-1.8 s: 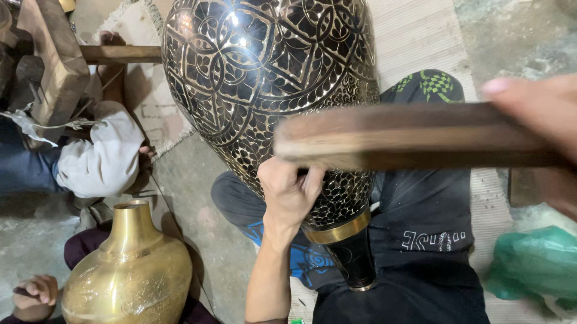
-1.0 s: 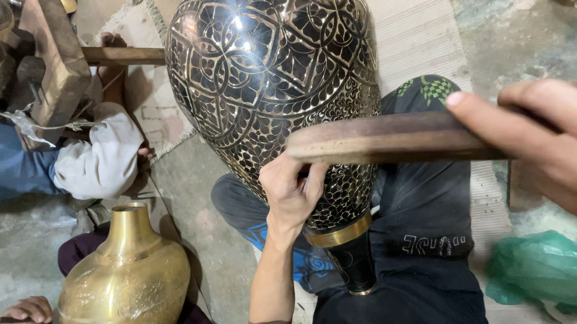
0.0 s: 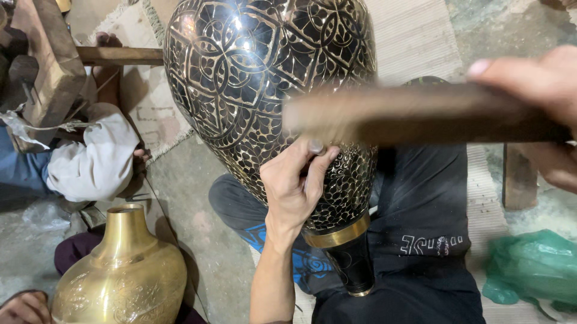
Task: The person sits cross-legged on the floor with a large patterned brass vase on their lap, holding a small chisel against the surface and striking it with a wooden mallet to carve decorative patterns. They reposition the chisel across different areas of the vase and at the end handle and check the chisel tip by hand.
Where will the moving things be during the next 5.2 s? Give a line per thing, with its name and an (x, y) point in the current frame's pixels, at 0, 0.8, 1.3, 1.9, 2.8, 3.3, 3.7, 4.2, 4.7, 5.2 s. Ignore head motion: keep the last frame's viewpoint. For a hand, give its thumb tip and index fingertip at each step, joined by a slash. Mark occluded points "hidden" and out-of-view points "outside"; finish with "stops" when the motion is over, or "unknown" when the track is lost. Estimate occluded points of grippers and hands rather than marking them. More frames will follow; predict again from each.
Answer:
wooden mallet stick: (424, 114) (421, 129) (510, 105) (493, 144) (464, 179) (469, 165) (501, 170) (469, 171) (465, 176) (473, 170)
small chisel with orange handle: (314, 150) (309, 164) (220, 155) (340, 138) (369, 154) (364, 150) (365, 150) (363, 150) (364, 150) (369, 150)
left hand: (333, 148)/(320, 150) (334, 149)/(330, 141) (242, 147)/(219, 141) (345, 156)/(350, 123) (362, 168)/(386, 143) (360, 169)/(380, 137) (359, 168)/(382, 136) (360, 169)/(382, 138) (360, 168)/(384, 139) (365, 169)/(388, 141)
right hand: (521, 107)/(460, 85) (528, 121)/(472, 94) (489, 156)/(515, 116) (440, 187)/(453, 182) (470, 215)/(491, 186) (463, 205)/(481, 177) (479, 204)/(508, 188) (482, 207)/(511, 173) (481, 211)/(501, 183) (476, 217)/(494, 176)

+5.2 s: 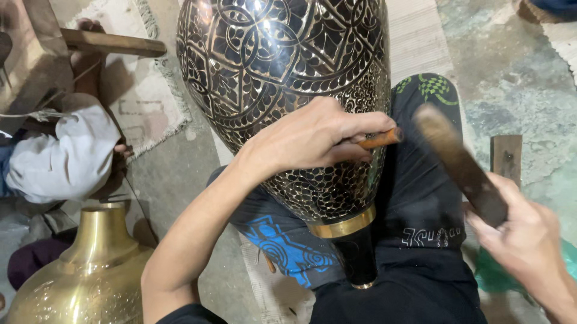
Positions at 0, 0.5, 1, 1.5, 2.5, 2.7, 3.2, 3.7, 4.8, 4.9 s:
wooden mallet stick: (463, 167) (451, 179) (501, 175) (456, 170) (507, 174) (512, 173) (440, 170) (433, 169) (407, 206) (407, 206)
small chisel with orange handle: (377, 140) (384, 146) (389, 139) (389, 138) (391, 137) (389, 139) (195, 189) (290, 279) (283, 281) (283, 281)
left hand: (371, 159)/(397, 129) (366, 168)/(391, 142) (366, 166)/(388, 139) (368, 164)/(395, 136) (370, 164)/(396, 138) (371, 164)/(397, 137) (207, 183)/(189, 180) (301, 271)/(292, 271) (271, 283)/(269, 280) (261, 273)/(264, 267)
right hand: (467, 212)/(482, 172) (458, 208)/(476, 192) (446, 212)/(458, 179) (462, 208)/(482, 173) (456, 215)/(479, 188) (458, 214)/(476, 181) (425, 202)/(438, 175) (433, 189)/(442, 170) (427, 180)/(435, 153) (421, 182)/(428, 156)

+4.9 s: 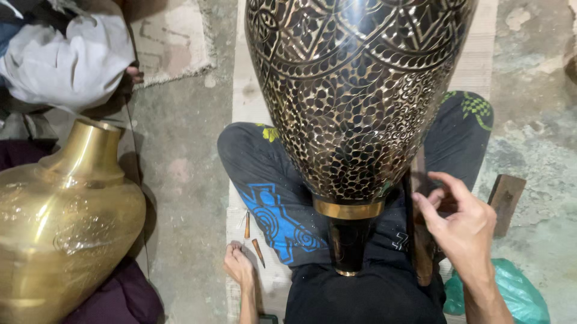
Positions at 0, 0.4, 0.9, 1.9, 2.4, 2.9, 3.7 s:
small chisel with orange handle: (247, 224) (247, 224) (246, 228) (223, 184) (248, 178) (291, 179) (368, 201)
left hand: (232, 240)/(236, 234) (210, 226)/(210, 231) (237, 210)/(230, 216) (198, 171)/(211, 179) (223, 161)/(236, 169) (271, 155)/(284, 167) (358, 174)/(365, 203)
right hand: (417, 196)/(432, 174) (412, 200)/(423, 179) (389, 225)/(387, 205) (273, 291)/(264, 281) (277, 287)/(265, 277) (293, 278)/(280, 268) (376, 191)/(379, 181)

